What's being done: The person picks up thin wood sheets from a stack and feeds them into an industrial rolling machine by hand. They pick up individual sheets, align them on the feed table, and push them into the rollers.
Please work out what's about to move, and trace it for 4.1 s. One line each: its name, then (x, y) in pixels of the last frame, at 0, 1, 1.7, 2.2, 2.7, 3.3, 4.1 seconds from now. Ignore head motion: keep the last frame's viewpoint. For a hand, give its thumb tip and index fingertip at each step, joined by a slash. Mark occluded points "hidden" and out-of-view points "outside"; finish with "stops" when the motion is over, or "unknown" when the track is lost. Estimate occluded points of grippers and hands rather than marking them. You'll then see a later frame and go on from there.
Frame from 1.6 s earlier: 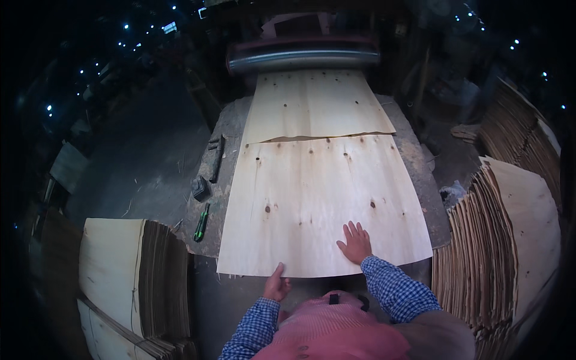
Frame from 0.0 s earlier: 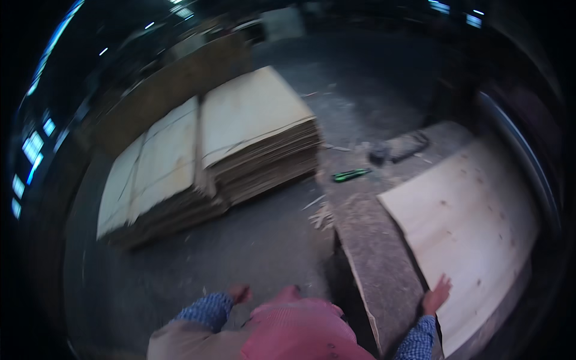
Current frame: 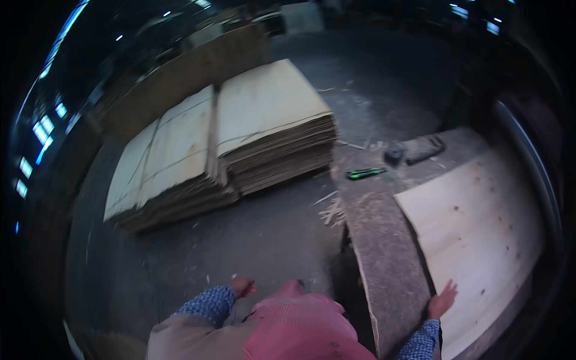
pale veneer sheet with small dark knots: (477, 238) (457, 148) hidden hidden hidden hidden hidden
thin dark binding strap: (259, 132) (259, 132) (175, 130) (176, 154) stops
bunch of pale veneer sheets with a dark streak: (265, 101) (265, 101) (265, 101) (250, 105) (246, 104) (233, 115) (236, 143)
left hand: (252, 280)/(254, 285) (212, 255)/(216, 256) (217, 166)/(219, 168) (220, 158)/(220, 165) (214, 132)/(220, 136) (188, 159)/(191, 159) (176, 205)/(178, 206)
right hand: (437, 294)/(451, 276) (280, 151)/(281, 144) (216, 131)/(216, 135) (263, 152)/(263, 156) (267, 131)/(263, 134) (230, 162)/(227, 167) (298, 163)/(304, 168)

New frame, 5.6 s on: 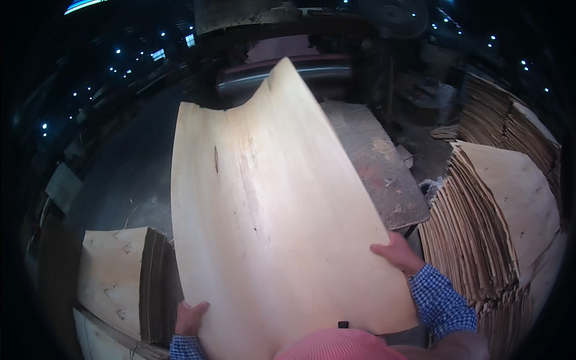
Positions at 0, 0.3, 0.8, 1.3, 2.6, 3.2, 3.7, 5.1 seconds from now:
bunch of pale veneer sheets with a dark streak: (275, 225) (313, 183) (293, 158) (278, 158) hidden hidden hidden (303, 171)
bunch of pinkish veneer sheets with large knots: (112, 274) (112, 274) (112, 274) (112, 274) (105, 268) (97, 274) (112, 308) (156, 331)
left hand: (205, 305)/(205, 300) (208, 266)/(206, 264) (219, 230)/(215, 237) (221, 246)/(218, 248) (145, 331)/(150, 328) (119, 317)/(120, 320) outside outside
right hand: (374, 247)/(373, 237) (404, 237)/(402, 232) (386, 185)/(392, 185) (289, 217)/(289, 205) (153, 273)/(159, 276) (141, 259)/(142, 262) (187, 280)/(190, 273) (189, 322)/(192, 310)

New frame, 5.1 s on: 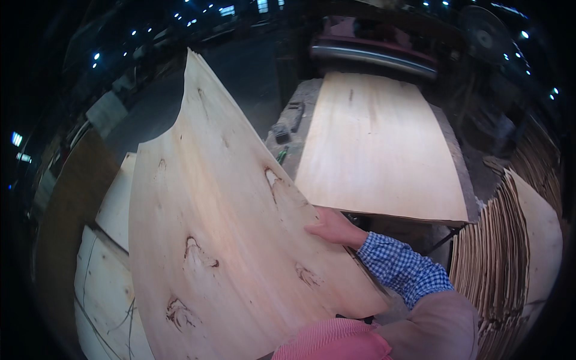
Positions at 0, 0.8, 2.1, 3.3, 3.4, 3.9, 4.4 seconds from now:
bunch of pinkish veneer sheets with large knots: (229, 243) (277, 204) (292, 180) stops
bunch of pale veneer sheets with round brown knots: (117, 202) (117, 202) (117, 202) (119, 276) (116, 277) (123, 299) (130, 303)
left hand: outside/(199, 359) (187, 294)/(187, 284) outside (139, 337)/(144, 343) (139, 338)/(143, 344) outside outside
right hand: (306, 227)/(307, 216) (399, 245)/(403, 242) (153, 293)/(155, 289) (127, 236)/(133, 233) (123, 239)/(128, 235) (156, 281)/(161, 276) (157, 283)/(162, 281)

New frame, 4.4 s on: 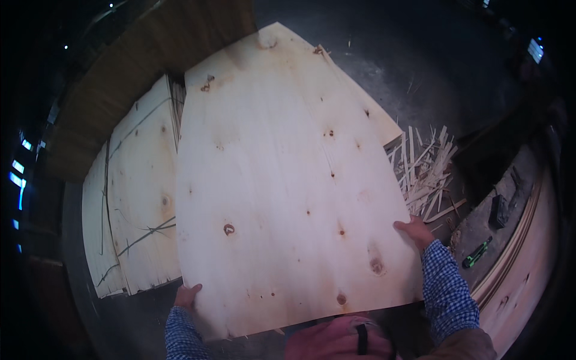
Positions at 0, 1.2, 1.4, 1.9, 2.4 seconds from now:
bunch of pale veneer sheets with round brown knots: (288, 189) outside hidden (522, 292) (523, 285)
left hand: (200, 285)/(198, 283) outside outside (451, 247)/(437, 231) (444, 248)/(434, 230)

